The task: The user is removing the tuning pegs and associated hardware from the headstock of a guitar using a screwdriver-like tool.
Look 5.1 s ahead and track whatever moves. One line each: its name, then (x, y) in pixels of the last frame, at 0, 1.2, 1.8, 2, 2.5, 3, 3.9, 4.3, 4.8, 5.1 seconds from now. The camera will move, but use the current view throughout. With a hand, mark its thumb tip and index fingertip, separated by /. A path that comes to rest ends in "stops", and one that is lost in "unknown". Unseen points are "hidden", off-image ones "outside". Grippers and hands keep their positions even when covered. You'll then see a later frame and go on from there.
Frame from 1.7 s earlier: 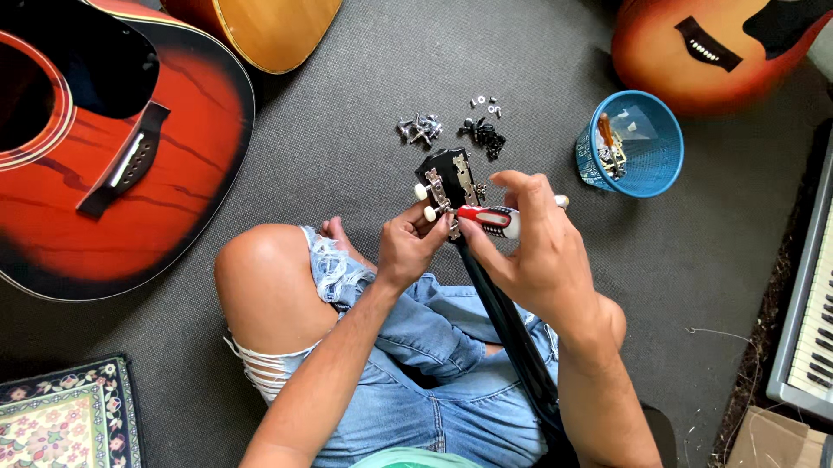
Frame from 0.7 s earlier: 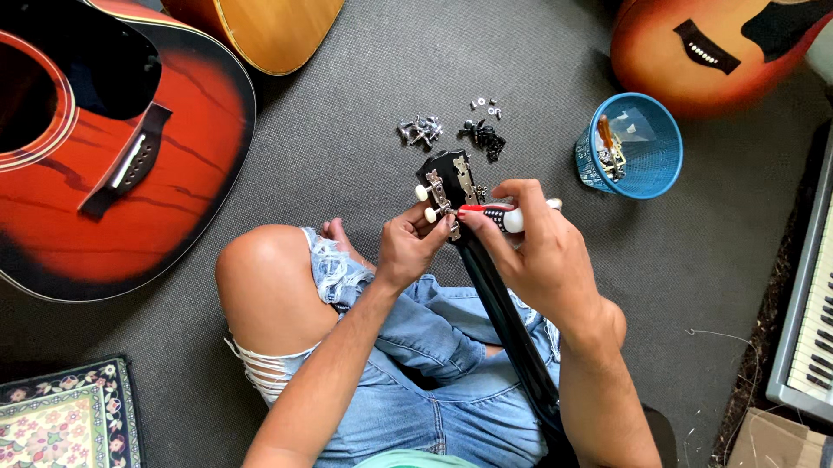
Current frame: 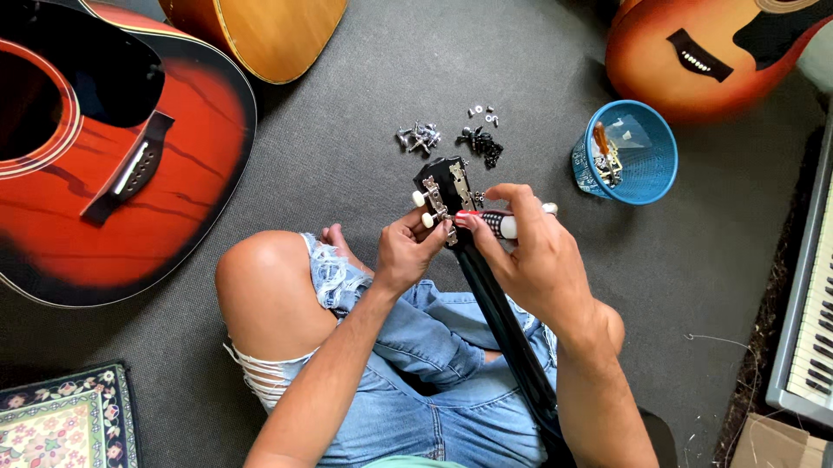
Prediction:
red and white screwdriver: (491, 224) (487, 218) (489, 216) (508, 209) (478, 226) (473, 227) (467, 223) (466, 223) (472, 220) (482, 223)
right hand: (473, 224)/(487, 194) (476, 229)/(489, 189) (469, 224)/(494, 186) (502, 206)/(532, 172) (452, 230)/(459, 216) (450, 226)/(452, 217) (443, 223)/(451, 220) (438, 223)/(449, 219) (445, 222)/(451, 220) (457, 227)/(457, 216)

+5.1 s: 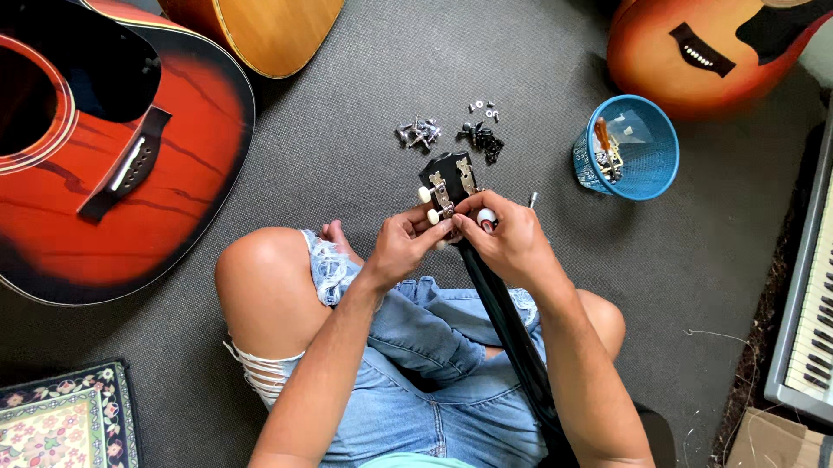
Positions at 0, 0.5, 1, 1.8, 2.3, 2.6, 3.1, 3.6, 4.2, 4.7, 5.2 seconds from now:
black guitar: (502, 313) (502, 314) (501, 314) (503, 310) (496, 322) (492, 324) (496, 319) (501, 319) (499, 329) (504, 340) (501, 337)
red and white screwdriver: (485, 218) (484, 219) (471, 222) (448, 258) (443, 243) (441, 236) (492, 211) (507, 207) (463, 234) stops
tuning peg with white knob: (442, 243) (414, 272) (414, 272) (414, 272) (414, 272) (439, 246) (480, 202) hidden hidden hidden hidden
left hand: (451, 224)/(451, 200) (452, 218)/(454, 198) (452, 220)/(453, 203) (447, 223)/(442, 206) (421, 240)/(418, 231) (413, 241)/(411, 236) (420, 233)/(420, 229) (431, 226)/(429, 215) (434, 227)/(432, 211) stops
right hand: (460, 223)/(460, 212) (455, 219)/(454, 210) (450, 216)/(455, 213) (431, 265)/(430, 255) (420, 265)/(425, 256) (439, 241)/(433, 231) (482, 209)/(483, 206) (483, 203)/(482, 198) (437, 229)/(438, 221) (440, 224)/(444, 221) (440, 226)/(445, 223)

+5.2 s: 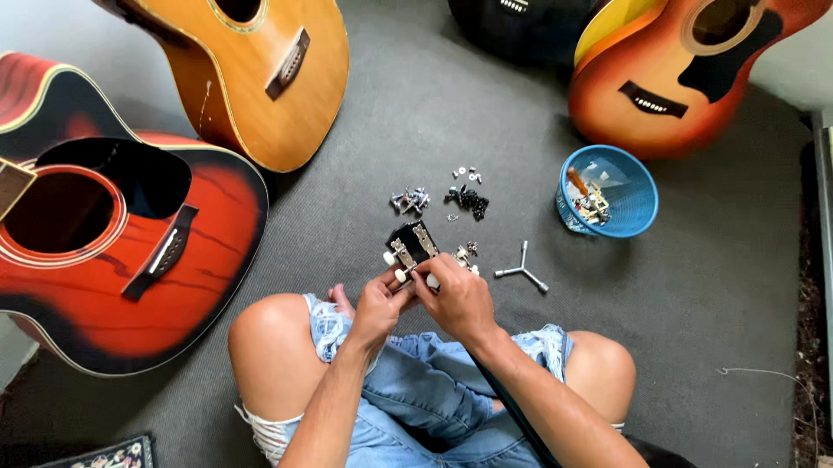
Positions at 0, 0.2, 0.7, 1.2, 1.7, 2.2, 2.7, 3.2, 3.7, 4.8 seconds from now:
black guitar: (492, 380) (494, 381) (495, 384) (489, 362) (489, 350) (482, 343) (489, 349) (489, 366) (493, 375) (489, 356)
red and white screwdriver: (432, 281) (434, 280) (434, 282) (519, 230) (499, 240) (491, 248) (512, 237) (441, 276) (438, 273) (472, 257)
right hand: (415, 276)/(420, 272) (416, 276)/(422, 274) (416, 278)/(423, 276) (499, 228)/(502, 226) (484, 245)/(485, 242) (480, 252)/(480, 250) (492, 238)/(488, 231) (417, 271)/(418, 264) (415, 269)/(420, 263) (449, 254)/(452, 245)

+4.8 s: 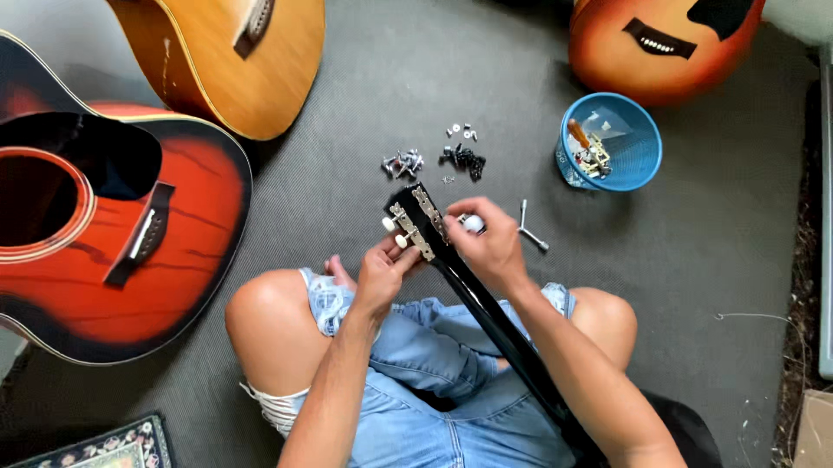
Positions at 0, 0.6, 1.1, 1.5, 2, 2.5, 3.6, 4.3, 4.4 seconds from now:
black guitar: (492, 322) (494, 324) (493, 323) (492, 316) (503, 340) (508, 351) (491, 338) (500, 330) (500, 330)
red and white screwdriver: (472, 224) (512, 204) (485, 204) (491, 203) (481, 286) (478, 292) (464, 313) (470, 309) (471, 309)
left hand: (420, 247)/(413, 227) (416, 249)/(408, 227) (415, 248)/(408, 226) (418, 246)/(410, 224) (419, 248)/(411, 227) (405, 244)/(406, 231) (454, 222)/(456, 220) (470, 223)/(465, 214) (471, 222)/(464, 215)
right hand: (448, 222)/(450, 211) (494, 208)/(495, 202) (475, 209)/(474, 202) (475, 207)/(474, 197) (457, 288)/(459, 266) (459, 292)/(461, 274) (457, 310)/(457, 289) (463, 305)/(471, 298) (463, 305)/(470, 298)

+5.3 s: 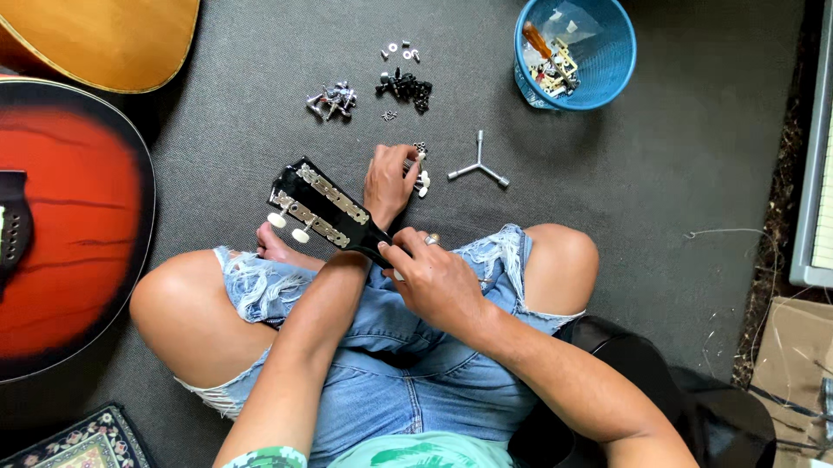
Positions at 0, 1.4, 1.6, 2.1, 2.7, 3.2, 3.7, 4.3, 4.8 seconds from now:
black guitar: (432, 290) (432, 285) (433, 284) (436, 285) (433, 302) (429, 310) (412, 300) (417, 293) (408, 289)
red and white screwdriver: (398, 274) (398, 272) (399, 271) (402, 271) (402, 268) (398, 261) (393, 249) (326, 187) (289, 177)
left hand: (415, 166)/(414, 158) (421, 191)/(445, 166) (415, 192)/(443, 163) (419, 179)/(434, 157) (254, 186)/(278, 174) (282, 196)/(287, 176) (279, 191)/(285, 173) (284, 182)/(309, 187) (282, 184)/(308, 201)
right hand: (387, 271)/(394, 261) (390, 267)/(396, 257) (390, 266)/(396, 257) (392, 268)/(398, 257) (389, 274)/(384, 253) (388, 269)/(380, 245) (399, 267)/(371, 231) (309, 195)/(313, 126) (275, 184)/(279, 143)

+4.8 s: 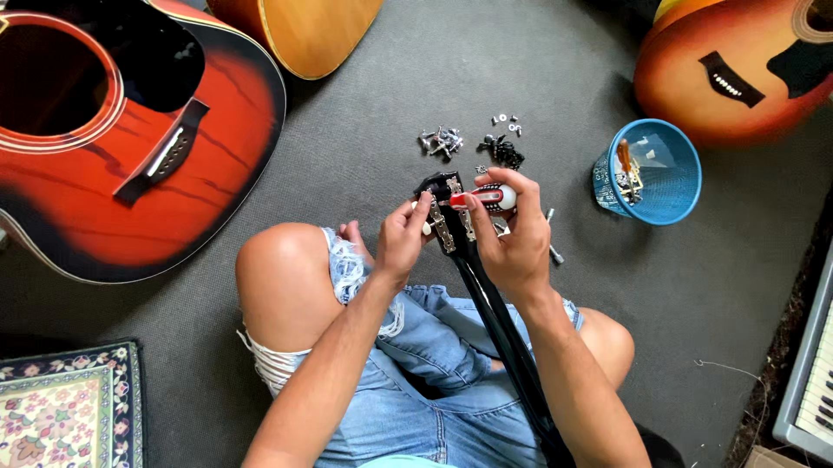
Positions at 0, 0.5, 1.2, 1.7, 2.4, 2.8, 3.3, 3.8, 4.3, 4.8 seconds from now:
red and white screwdriver: (485, 199) (503, 199) (488, 210) (468, 213) (451, 225) (459, 221) (455, 219) (455, 211) (450, 204) (459, 209)
left hand: (422, 198)/(432, 219) (448, 206)/(452, 207) (447, 207)/(452, 207) (434, 213)/(442, 218) (433, 213)/(440, 221) (434, 211)/(439, 223) (434, 213)/(432, 229) (432, 216)/(426, 233) (434, 216)/(431, 229) (437, 213)/(435, 227)
right hand: (469, 200)/(492, 172) (489, 201)/(515, 176) (472, 213)/(497, 189) (446, 218)/(473, 200) (439, 232)/(444, 225) (443, 226)/(455, 214) (440, 216)/(449, 219) (438, 217)/(453, 207) (432, 212)/(448, 194) (434, 211)/(454, 192)

